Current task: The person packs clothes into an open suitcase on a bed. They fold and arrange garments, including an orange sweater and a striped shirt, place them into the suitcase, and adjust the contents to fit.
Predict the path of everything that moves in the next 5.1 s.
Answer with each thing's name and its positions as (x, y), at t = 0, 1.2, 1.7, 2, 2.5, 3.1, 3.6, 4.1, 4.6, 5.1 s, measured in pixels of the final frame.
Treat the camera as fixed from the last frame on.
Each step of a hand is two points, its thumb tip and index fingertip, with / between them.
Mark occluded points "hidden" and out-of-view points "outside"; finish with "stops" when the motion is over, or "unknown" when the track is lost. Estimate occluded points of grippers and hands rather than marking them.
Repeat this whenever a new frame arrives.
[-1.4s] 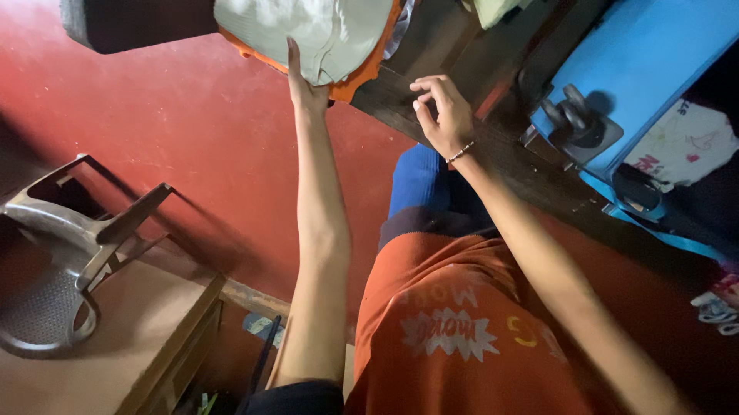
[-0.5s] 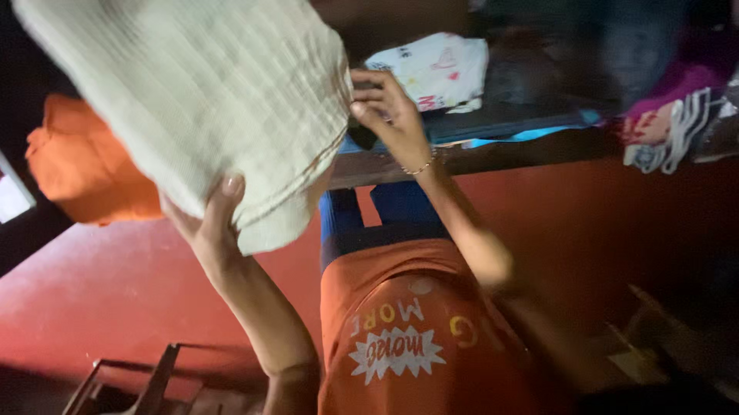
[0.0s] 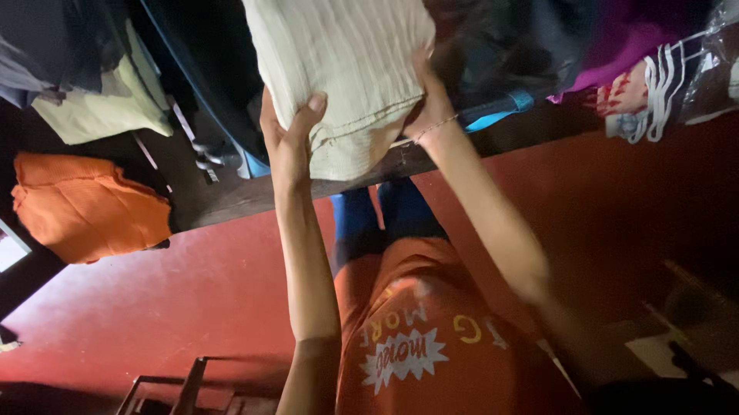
cream striped folded shirt: (344, 75) outside outside outside outside stops
orange knit sweater: (90, 207) (90, 207) (90, 207) (90, 207) (90, 207) (90, 207) (110, 200) (86, 210) (68, 220) (102, 229)
left hand: (318, 102)/(295, 61) (421, 27)/outside (427, 4)/outside outside (359, 138)/(357, 116) (187, 195)/(173, 188) (142, 197)/(150, 224) (118, 226)/(118, 214) (120, 243)/(113, 236) (156, 261)/(40, 224)
right hand: (417, 53)/(379, 51) (418, 29)/outside unknown

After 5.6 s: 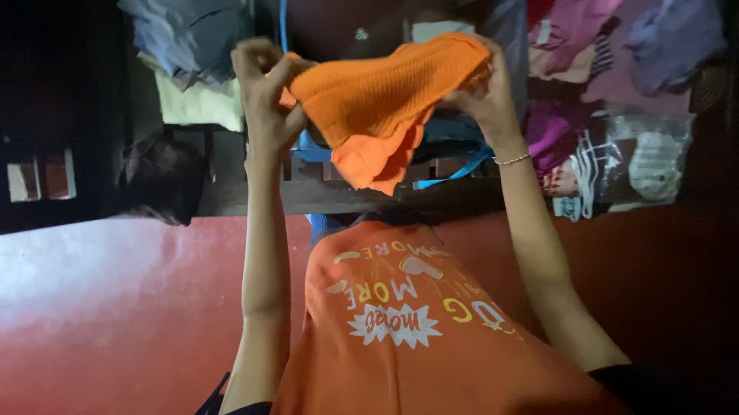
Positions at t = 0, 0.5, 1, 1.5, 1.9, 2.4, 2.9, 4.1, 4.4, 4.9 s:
orange knit sweater: (387, 101) (421, 100) (408, 67) (436, 75) (389, 50) (381, 80) (379, 102) (380, 111) (394, 102) (408, 76)
left hand: (304, 101)/(302, 70) (397, 40)/(413, 2) (304, 35)/(307, 9) (334, 30)/(335, 29) (355, 84)/(338, 65) (377, 146)/(373, 133) (381, 158)/(377, 149) (396, 161)/(394, 151) (394, 148)/(392, 139) (526, 144)/(488, 102)
right hand: (448, 95)/(468, 43) (452, 96)/(462, 62) (493, 82)/(494, 66) (521, 56)/(532, 42) (436, 71)/(453, 43) (442, 119)/(459, 104) (433, 118)/(433, 104) (449, 144)/(462, 142) (496, 133)/(508, 123) (504, 110)/(498, 108)

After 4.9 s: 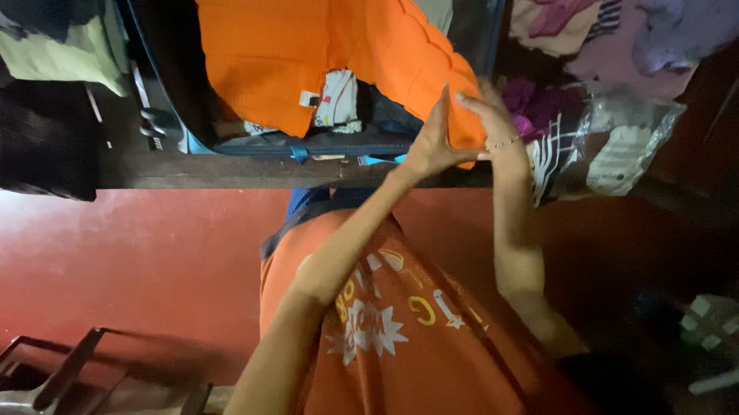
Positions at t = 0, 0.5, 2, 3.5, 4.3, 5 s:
orange knit sweater: (329, 55) (330, 54) (340, 61) (317, 41) (313, 38) (309, 26)
left hand: (480, 147)/(445, 81) (415, 92)/(416, 93) (471, 163)/(475, 115) (416, 72)/(374, 44) (378, 47)/(356, 28) (396, 74)/(364, 16)
right hand: (465, 91)/(461, 81) (476, 107)/(472, 87) (510, 128)/(518, 127) (425, 31)/(434, 3) (393, 44)/(404, 19) (408, 42)/(414, 33)

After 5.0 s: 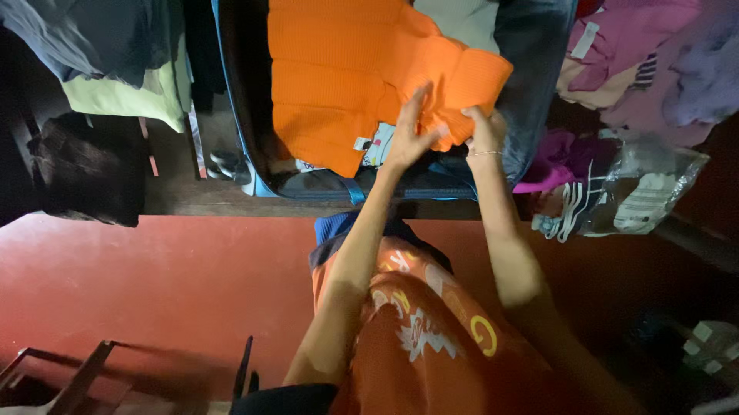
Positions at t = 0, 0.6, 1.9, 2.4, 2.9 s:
orange knit sweater: (369, 78) (370, 78) (330, 108) (317, 121) (337, 111)
left hand: (450, 126)/(424, 72) (411, 81)/(414, 64) (335, 77)/(313, 66) (289, 123)/(265, 111) (316, 131)/(290, 84)
right hand: (464, 97)/(468, 88) (494, 68)/(468, 59) unknown

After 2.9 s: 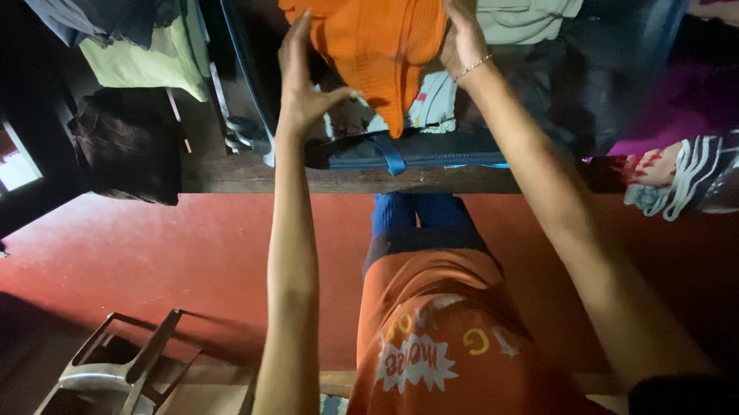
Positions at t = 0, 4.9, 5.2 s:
orange knit sweater: (375, 48) (484, 113) (482, 103)
left hand: (350, 79)/(312, 15) (459, 98)/(492, 61) (457, 105)/(470, 64)

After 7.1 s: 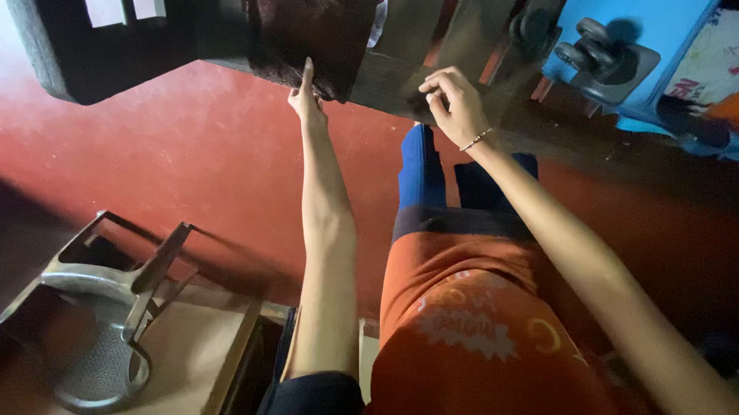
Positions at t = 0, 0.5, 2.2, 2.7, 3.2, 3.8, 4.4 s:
dark brown fuzzy garment: (312, 44) (315, 15) outside outside (737, 105) outside outside
left hand: (313, 54)/(308, 67) (318, 29)/(285, 6) outside/(715, 52) (672, 104)/(714, 30) (677, 76)/outside (672, 74)/outside (652, 140)/(680, 95)
right hand: (432, 93)/(427, 89) (447, 99)/(446, 84) outside (717, 129)/outside (700, 148)/outside (718, 131)/outside (724, 143)/outside

